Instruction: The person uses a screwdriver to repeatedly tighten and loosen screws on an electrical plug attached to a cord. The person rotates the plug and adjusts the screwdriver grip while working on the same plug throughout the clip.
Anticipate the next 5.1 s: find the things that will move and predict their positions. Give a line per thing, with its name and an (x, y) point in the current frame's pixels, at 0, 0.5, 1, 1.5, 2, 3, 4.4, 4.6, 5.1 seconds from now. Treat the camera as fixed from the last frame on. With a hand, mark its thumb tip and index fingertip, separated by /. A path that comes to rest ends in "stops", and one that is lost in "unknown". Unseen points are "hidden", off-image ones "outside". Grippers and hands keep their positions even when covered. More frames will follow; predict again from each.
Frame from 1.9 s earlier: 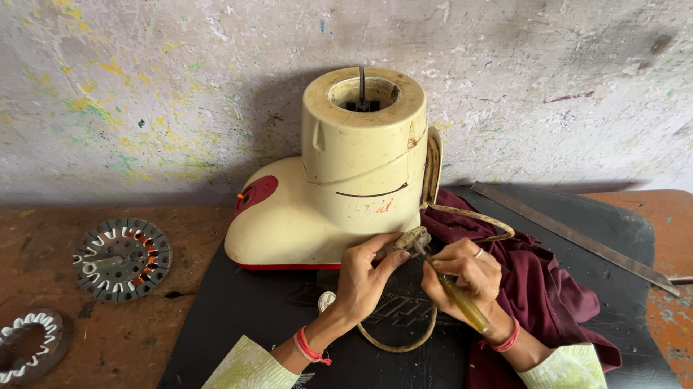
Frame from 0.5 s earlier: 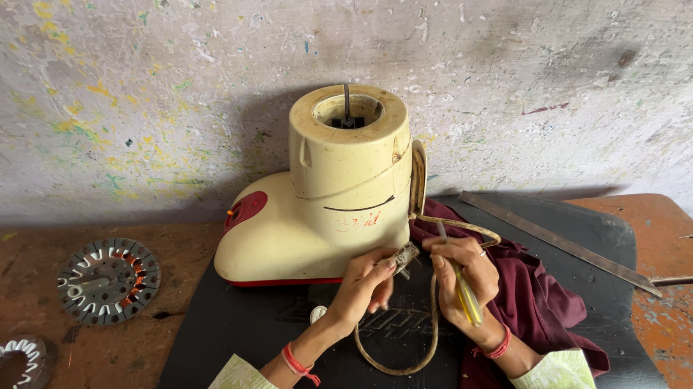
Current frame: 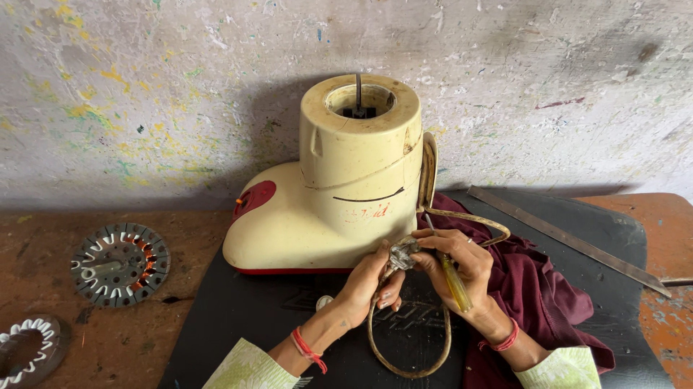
yellow-handled screwdriver: (452, 274) (475, 299) (431, 303) (447, 297) (440, 298) (455, 303) (419, 298) (436, 290) (445, 277)
dirty electrical plug with cord: (403, 254) (420, 222) (418, 220) (421, 216) (419, 219) (432, 213) (433, 216) (435, 218) (430, 214)
left hand: (382, 241)/(400, 281) (391, 251)/(408, 250) (373, 241)/(403, 251) (372, 242)/(400, 250) (389, 248)/(403, 237) (372, 246)/(385, 249) (379, 253)/(394, 251) (379, 254)/(395, 248) (380, 254)/(397, 271)
right hand: (411, 253)/(422, 239) (449, 257)/(440, 255) (401, 272)/(412, 278) (417, 262)/(432, 275) (406, 268)/(417, 261) (424, 274)/(426, 254) (396, 273)/(406, 270) (413, 252)/(421, 252) (422, 250)/(437, 247)

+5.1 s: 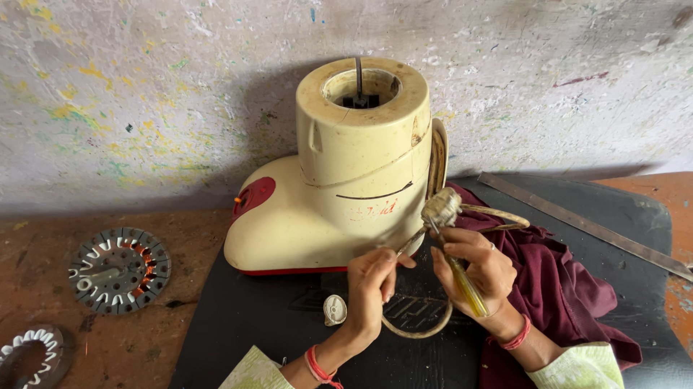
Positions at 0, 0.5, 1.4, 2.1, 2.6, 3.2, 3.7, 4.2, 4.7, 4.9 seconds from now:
yellow-handled screwdriver: (461, 277) (468, 294) (449, 292) (453, 288) (461, 286) (471, 282) (446, 292) (469, 284) (469, 288) (465, 288)
left hand: (389, 252)/(407, 269) (391, 245)/(415, 240) (389, 244)/(415, 237) (391, 247)/(415, 241) (399, 248)/(413, 239) (406, 258)/(419, 248) (392, 245)/(414, 242) (396, 246)/(421, 255) (391, 243)/(419, 247) (399, 247)/(412, 254)
right hand: (435, 248)/(451, 245) (426, 254)/(436, 253) (408, 261)/(421, 263) (414, 255)/(424, 254) (424, 257)/(429, 254) (431, 245)/(444, 247) (414, 263)/(424, 264) (437, 243)/(449, 248) (434, 247)/(451, 246) (428, 251)/(444, 254)

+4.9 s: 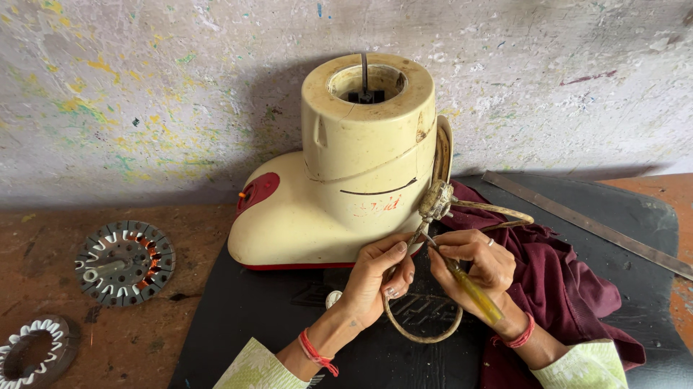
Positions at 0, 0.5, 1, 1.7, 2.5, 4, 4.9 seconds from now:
yellow-handled screwdriver: (468, 284) (488, 269) (499, 275) (477, 260) (498, 298) (478, 278) (466, 291)
dirty electrical plug with cord: (436, 200) (444, 205) (458, 225) (418, 234) (414, 231) (414, 237) (416, 237)
left hand: (402, 243)/(415, 250) (410, 251)/(430, 247) (421, 270)/(426, 255) (420, 260)/(412, 214) (413, 250)/(414, 233) (416, 254)/(410, 228) (416, 254)/(411, 236)
right hand: (432, 247)/(447, 250) (458, 231)/(469, 227) (451, 238)/(480, 235) (435, 243)/(444, 241) (471, 251)/(465, 248) (440, 237)/(446, 239) (445, 247)/(444, 256)

